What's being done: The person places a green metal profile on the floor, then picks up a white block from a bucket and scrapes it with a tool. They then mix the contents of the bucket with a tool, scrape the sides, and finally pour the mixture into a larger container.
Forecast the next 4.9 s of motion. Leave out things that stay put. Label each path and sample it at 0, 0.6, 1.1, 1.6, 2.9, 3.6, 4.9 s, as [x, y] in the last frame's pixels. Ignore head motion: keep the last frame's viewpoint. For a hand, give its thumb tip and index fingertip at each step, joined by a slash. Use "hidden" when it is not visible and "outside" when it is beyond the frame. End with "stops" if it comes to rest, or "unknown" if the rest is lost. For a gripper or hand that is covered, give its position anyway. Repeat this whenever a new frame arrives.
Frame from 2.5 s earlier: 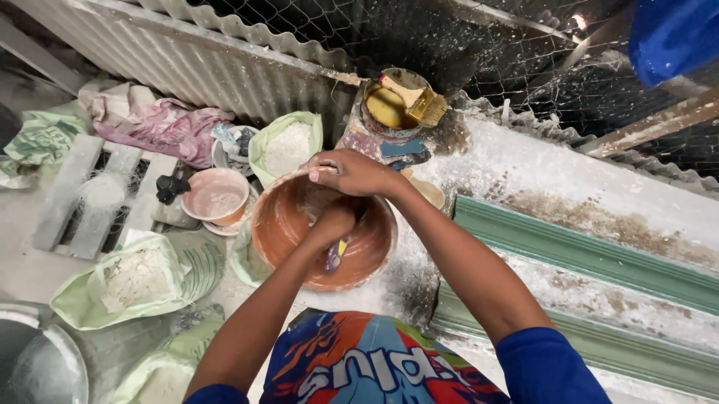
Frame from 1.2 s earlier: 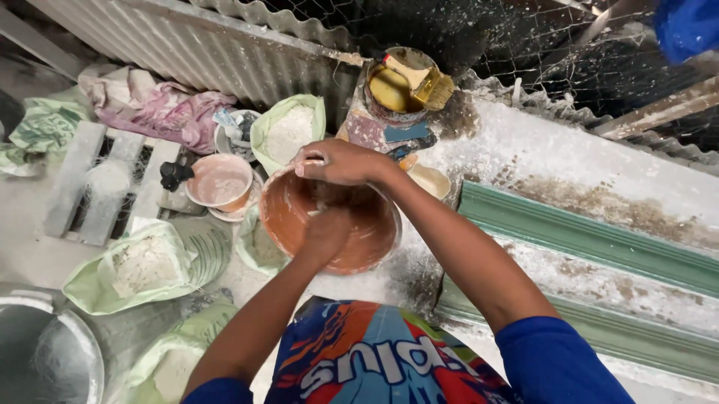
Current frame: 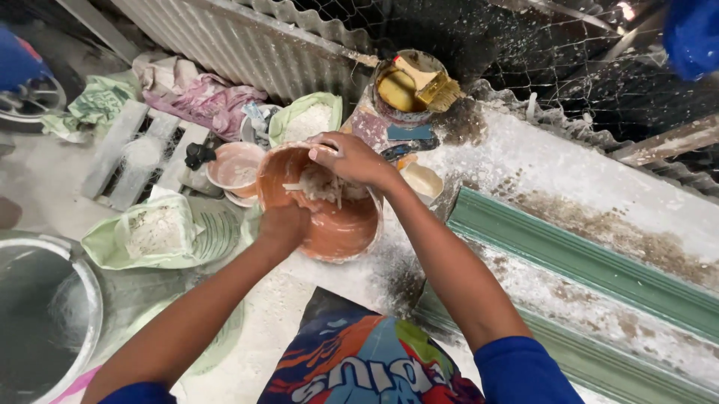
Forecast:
orange plastic bucket: [320, 204] [318, 201] [332, 185] [377, 236] [336, 226] [333, 222] [324, 210]
left hand: [299, 218]/[299, 222] [287, 203]/[283, 204] [354, 210]/[353, 203] [368, 249]/[365, 248] [373, 217]/[363, 211] [356, 217]/[351, 222] [309, 186]/[308, 190]
right hand: [315, 156]/[311, 149] [327, 149]/[323, 143] [387, 198]/[406, 178] [381, 192]/[361, 171] [313, 182]/[314, 175] [310, 177]/[314, 170] [309, 153]/[313, 152]

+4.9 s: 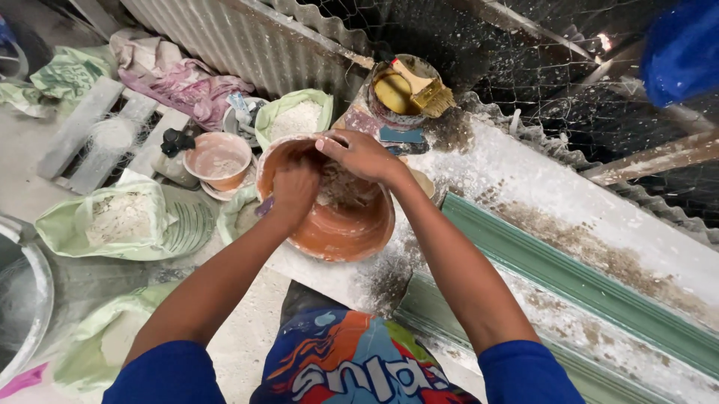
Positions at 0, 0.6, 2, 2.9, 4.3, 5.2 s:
orange plastic bucket: [326, 200] [328, 203] [331, 207] [331, 208] [333, 213] [331, 225]
left hand: [306, 177]/[304, 182] [306, 172]/[306, 171] [326, 207]/[324, 212] [335, 211]/[331, 216] [344, 203]/[334, 199] [339, 194]/[337, 196]
right hand: [318, 141]/[319, 141] [316, 141]/[319, 142] [317, 156]/[319, 153] [315, 160]/[318, 158] [311, 168]/[312, 161] [309, 183]/[310, 178]

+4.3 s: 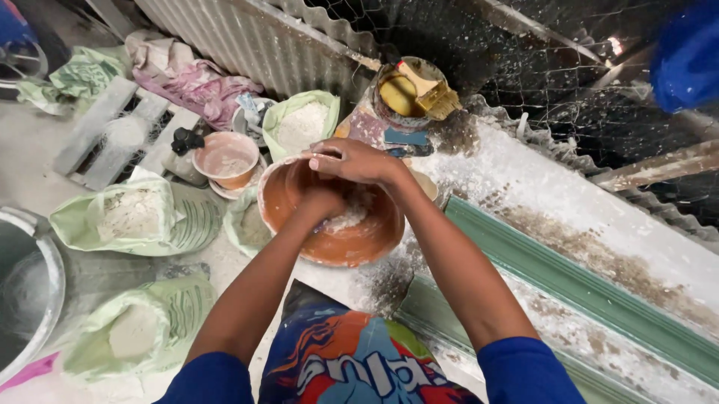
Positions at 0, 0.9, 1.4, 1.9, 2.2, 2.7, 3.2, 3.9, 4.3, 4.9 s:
orange plastic bucket: [331, 211] [330, 222] [333, 223] [342, 215] [342, 217] [338, 210] [331, 209] [327, 205] [323, 203] [331, 196]
purple-handled scraper: hidden hidden [333, 235] [345, 221] [341, 224] [332, 229] [342, 221] [310, 263] hidden hidden
left hand: [345, 202]/[335, 198] [340, 193]/[339, 195] [349, 220]/[340, 223] [361, 202]/[352, 202] [372, 203]/[363, 202] [361, 204]/[357, 202] [364, 213]/[356, 210] [344, 224]/[339, 231] [306, 225]/[304, 222] [313, 196]/[310, 201]
right hand: [308, 166]/[311, 159] [307, 181]/[309, 176] [311, 181]/[311, 172] [323, 176]/[322, 168] [322, 168]/[322, 161] [328, 164]/[328, 161] [309, 164]/[311, 160] [313, 151]/[317, 146] [317, 148]/[320, 145] [344, 141]/[338, 137]

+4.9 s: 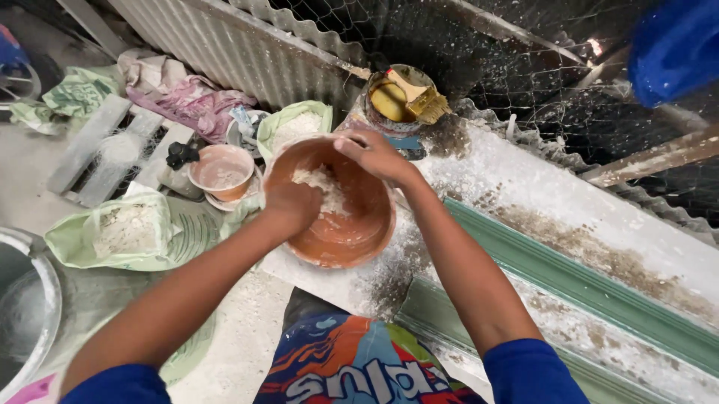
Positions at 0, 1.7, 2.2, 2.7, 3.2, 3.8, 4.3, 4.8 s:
orange plastic bucket: [329, 202] [331, 222] [327, 230] [329, 228] [327, 218] [347, 221] [353, 228] [412, 286]
purple-handled scraper: hidden [360, 249] [316, 268] [325, 280] [336, 297] [402, 264] [363, 262] [347, 184]
left hand: [311, 204]/[307, 208] [369, 205]/[371, 207] [339, 238]/[335, 240] [337, 270]/[333, 279] [365, 265]/[361, 271] [397, 236]/[392, 251] [368, 237]/[366, 251] [342, 200]/[338, 194]
right hand: [341, 148]/[335, 145] [347, 182]/[342, 175] [364, 191]/[358, 180] [365, 188]/[361, 176] [369, 183]/[369, 171] [391, 192]/[397, 174] [414, 211]/[417, 193] [476, 284]/[474, 265]

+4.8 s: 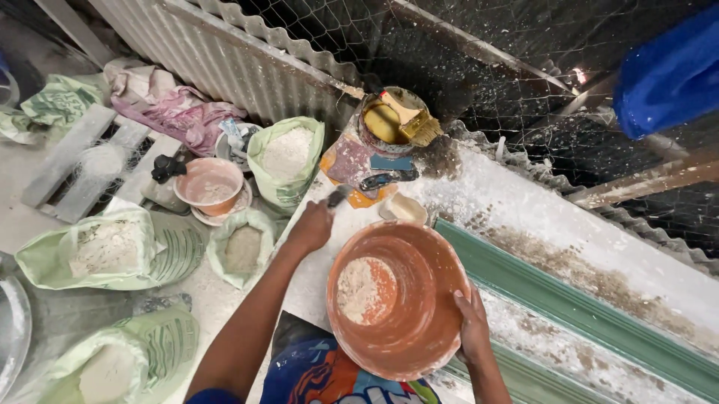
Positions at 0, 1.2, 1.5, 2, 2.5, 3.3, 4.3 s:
orange plastic bucket: [398, 299] [224, 302] [211, 255] [193, 229] [189, 240] [262, 228] [394, 275]
purple-handled scraper: [335, 199] [356, 204] [356, 204] [356, 204] [356, 204] [356, 204] [362, 190]
left hand: [329, 215]/[326, 208] [153, 331]/[183, 316] [112, 305]/[136, 296] [182, 277]/[159, 247] [205, 278]/[168, 242] [157, 248]/[151, 227] [352, 218]/[342, 212]
right hand: [458, 296]/[456, 278] [299, 230]/[281, 244] [293, 219]/[281, 227] [296, 224]/[295, 230] [276, 235]/[271, 245] [346, 225]/[337, 223] [448, 301]/[446, 278]

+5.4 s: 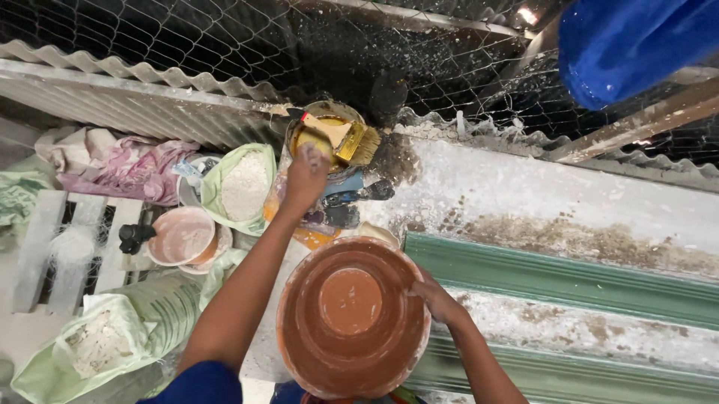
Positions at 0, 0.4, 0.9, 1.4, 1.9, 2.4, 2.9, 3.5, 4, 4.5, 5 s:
orange plastic bucket: [353, 318] [354, 306] [345, 304] [346, 314] [277, 305] [239, 333] [223, 324] [231, 314] [220, 315] [210, 306] [218, 295]
wide paintbrush with wooden handle: [343, 136] [337, 126] [318, 124] [280, 134] [165, 332] hidden hidden [227, 318] [262, 301] [254, 289] [239, 346]
left hand: [329, 156]/[315, 144] [332, 113]/[331, 118] [320, 121]/[316, 133] [279, 133]/[279, 132] [173, 319]/[183, 294] [282, 303]/[278, 293] [274, 284]/[264, 275] [236, 308]/[232, 296] [258, 301]/[252, 302] [239, 287]/[239, 289] [245, 334]/[243, 320]
right hand: [412, 289]/[399, 259] [405, 282]/[392, 246] [403, 284]/[387, 252] [401, 291]/[391, 272] [324, 317]/[338, 273] [296, 374]/[290, 323] [274, 381]/[272, 327] [280, 365]/[285, 317] [258, 361]/[275, 292] [255, 364]/[273, 305] [263, 353]/[283, 300]

